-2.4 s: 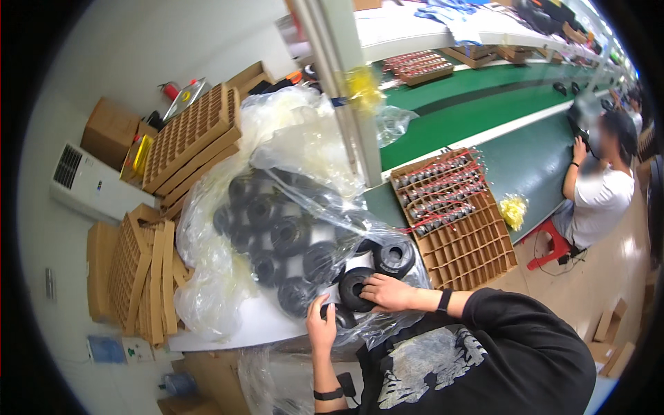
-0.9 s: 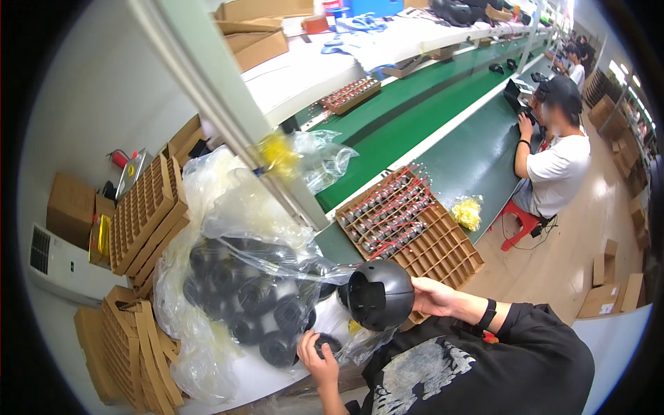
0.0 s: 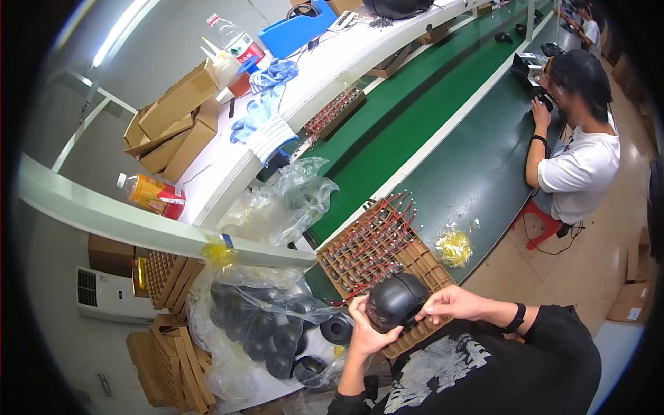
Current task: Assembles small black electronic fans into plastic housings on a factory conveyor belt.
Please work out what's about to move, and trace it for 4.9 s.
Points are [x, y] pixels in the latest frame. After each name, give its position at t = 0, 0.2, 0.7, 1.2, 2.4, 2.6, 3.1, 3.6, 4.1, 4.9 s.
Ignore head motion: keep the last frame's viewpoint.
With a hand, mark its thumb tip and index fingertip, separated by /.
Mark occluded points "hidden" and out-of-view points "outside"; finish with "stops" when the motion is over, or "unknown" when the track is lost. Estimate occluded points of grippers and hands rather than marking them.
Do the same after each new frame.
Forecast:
black plastic housing shell with grille: [397, 302] [391, 315] [385, 294] [378, 308] [397, 333] [386, 301] [391, 264] [407, 288] stops
black plastic housing cover: hidden hidden hidden hidden [383, 377] [375, 362] [353, 371] [366, 362] [369, 344] [396, 315]
left hand: [402, 326]/[364, 295] [386, 335]/[353, 298] [358, 315]/[372, 301] [359, 311]/[352, 302] [375, 316]/[382, 312] [348, 319]/[364, 319] [329, 342]/[345, 351] [339, 319]/[350, 330] [335, 306]/[347, 322] [344, 299]/[355, 310]
right hand: [428, 306]/[419, 313] [412, 322]/[401, 272] [397, 320]/[400, 300] [390, 325]/[387, 299] [422, 345]/[378, 315] [399, 310]/[377, 279] [397, 276]/[394, 243] [397, 317]/[389, 312] [410, 318]/[386, 273] [441, 255]/[450, 246]

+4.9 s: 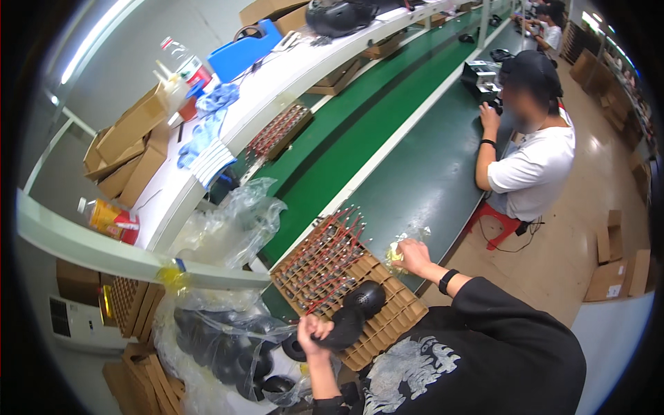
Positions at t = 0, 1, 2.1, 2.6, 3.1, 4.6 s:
black plastic housing shell with grille: [366, 298] [366, 298] [335, 345] [324, 372] [328, 374] [330, 372]
black plastic housing cover: [341, 328] [332, 173] [321, 154] stops
left hand: [299, 316]/[311, 327] [325, 344]/[330, 334] [310, 351]/[340, 324] [304, 375]/[323, 352] [307, 379]/[330, 355] [315, 375]/[326, 355]
right hand: [394, 265]/[401, 256] [342, 166]/[349, 172] [356, 325]/[363, 344] [355, 278]/[348, 270] [351, 278]/[351, 274] [358, 265]/[354, 262]

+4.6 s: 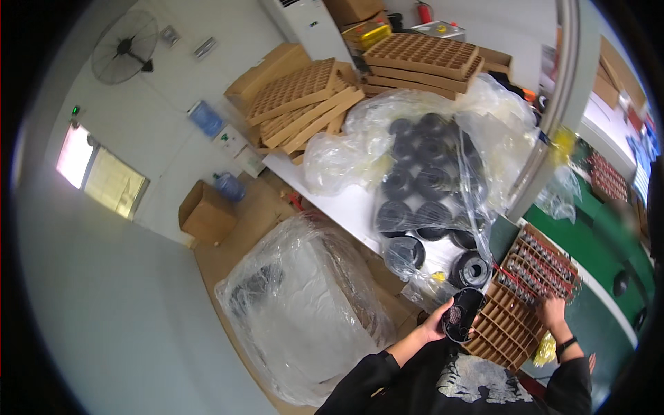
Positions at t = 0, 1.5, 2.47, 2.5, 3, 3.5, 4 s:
black plastic housing shell with grille: [462, 314] [511, 318] [510, 335] [510, 335] [528, 346] [573, 344] [584, 347]
black plastic housing shell with grille: [470, 270] [470, 270] [470, 270] [470, 270] [470, 270] [470, 264] [452, 248]
small round wired component: [544, 299] [558, 336] [542, 336] [544, 338] [531, 344] [574, 345] [586, 347]
left hand: [452, 297]/[475, 303] [505, 289]/[516, 309] [509, 302]/[515, 322] [510, 303]/[515, 322] [512, 317]/[512, 324] [473, 276]/[475, 258] [457, 268]/[452, 243]
right hand: [540, 309]/[542, 304] [531, 346]/[551, 332] [518, 343]/[529, 326] [520, 343]/[533, 326] [540, 347]/[538, 341] [571, 356]/[568, 359] [546, 352]/[551, 352]

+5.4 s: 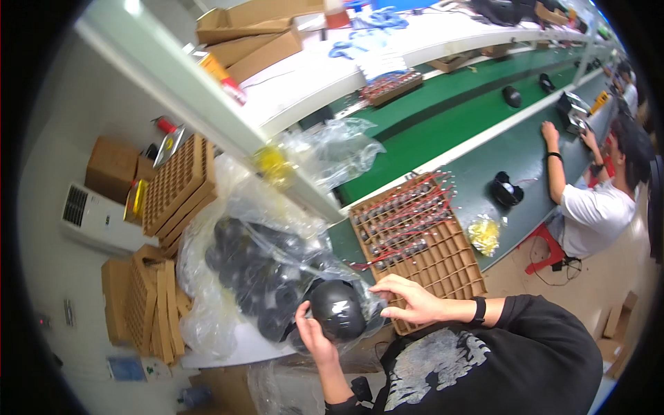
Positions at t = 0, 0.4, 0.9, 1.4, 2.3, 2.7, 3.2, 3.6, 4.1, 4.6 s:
black plastic housing shell with grille: [338, 310] [410, 277] [416, 252] [458, 270] [356, 286] [407, 266] [443, 295] [406, 300] [389, 294] [415, 279]
black plastic housing cover: hidden hidden hidden hidden hidden hidden [453, 263] [456, 189] [438, 135] [452, 130]
left hand: [308, 317]/[306, 303] [397, 291]/[374, 275] [405, 257]/[390, 246] [447, 298]/[442, 277] [315, 295]/[339, 267] [353, 267]/[375, 251] [395, 267]/[418, 266] [362, 287]/[379, 284] [346, 295]/[364, 291] [359, 274]/[380, 259]
right hand: [382, 316]/[374, 295] [418, 294]/[420, 284] [459, 306]/[460, 304] [480, 235]/[482, 225] [501, 215]/[497, 223] [468, 233]/[474, 232] [451, 284]/[423, 252] [463, 184]/[447, 190] [438, 144]/[439, 146] [433, 292]/[424, 266]

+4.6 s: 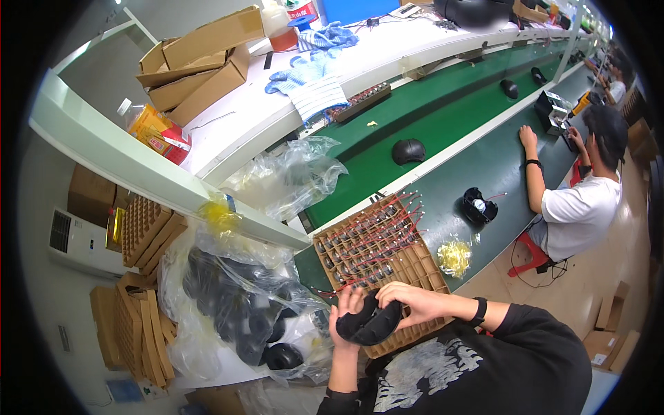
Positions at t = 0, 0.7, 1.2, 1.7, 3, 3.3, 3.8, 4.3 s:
black plastic housing shell with grille: [369, 322] [359, 347] [362, 346] [359, 334] [392, 321] [393, 322] [404, 325] [444, 252]
small round wired component: hidden hidden [385, 252] [411, 294] [385, 326] [386, 325] [401, 324] [444, 251]
left hand: [322, 308]/[342, 291] [345, 352]/[354, 341] [349, 350]/[358, 340] [341, 332]/[361, 322] [365, 320]/[389, 313] [368, 320]/[392, 313] [385, 312]/[406, 309] [390, 288]/[411, 282]
right hand: [394, 327]/[383, 303] [389, 271]/[389, 266] [391, 265]/[392, 262] [424, 296]/[421, 286] [394, 339]/[399, 329] [396, 340]/[400, 326] [424, 303]/[431, 288] [479, 243]/[474, 238]

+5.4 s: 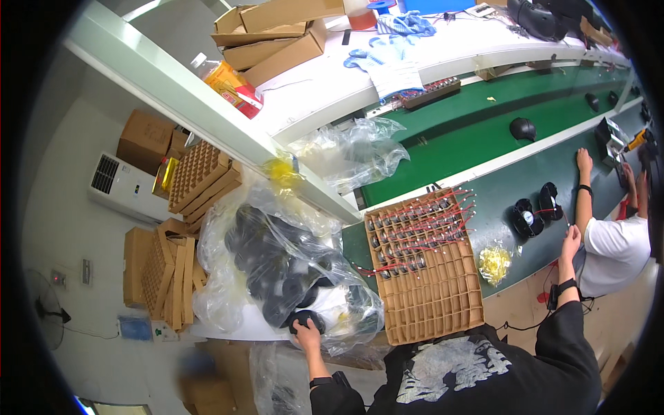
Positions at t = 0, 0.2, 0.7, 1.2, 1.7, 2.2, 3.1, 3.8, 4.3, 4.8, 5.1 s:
round black plastic housing: [305, 322] [303, 319] [311, 314] [296, 312] [302, 312] [399, 309] [401, 278] [429, 340] [437, 333] [338, 291] [358, 291]
clear plastic sheet: [278, 259] [278, 259] [278, 259] [275, 254] [269, 261] [290, 274] stops
strip of clear tape: hidden hidden hidden hidden hidden hidden hidden [442, 308] [447, 280] [530, 243] [495, 260]
left hand: [309, 320]/[296, 321] [308, 321]/[295, 320] [330, 325]/[308, 320] [303, 318]/[286, 318] [276, 317]/[285, 306] [386, 306]/[379, 294] [391, 271]/[376, 264] [423, 372]/[411, 351] [406, 355]/[401, 322] [320, 289]/[338, 271] [327, 286]/[342, 268]
right hand: [572, 226]/[573, 225] [552, 243]/[558, 234] [360, 340]/[343, 314] [356, 337]/[354, 335] [360, 331]/[357, 309] [414, 326]/[418, 318] [493, 281]/[496, 278] [449, 314]/[442, 296] [458, 267]/[452, 268] [538, 244]/[537, 248] [499, 267]/[502, 268]

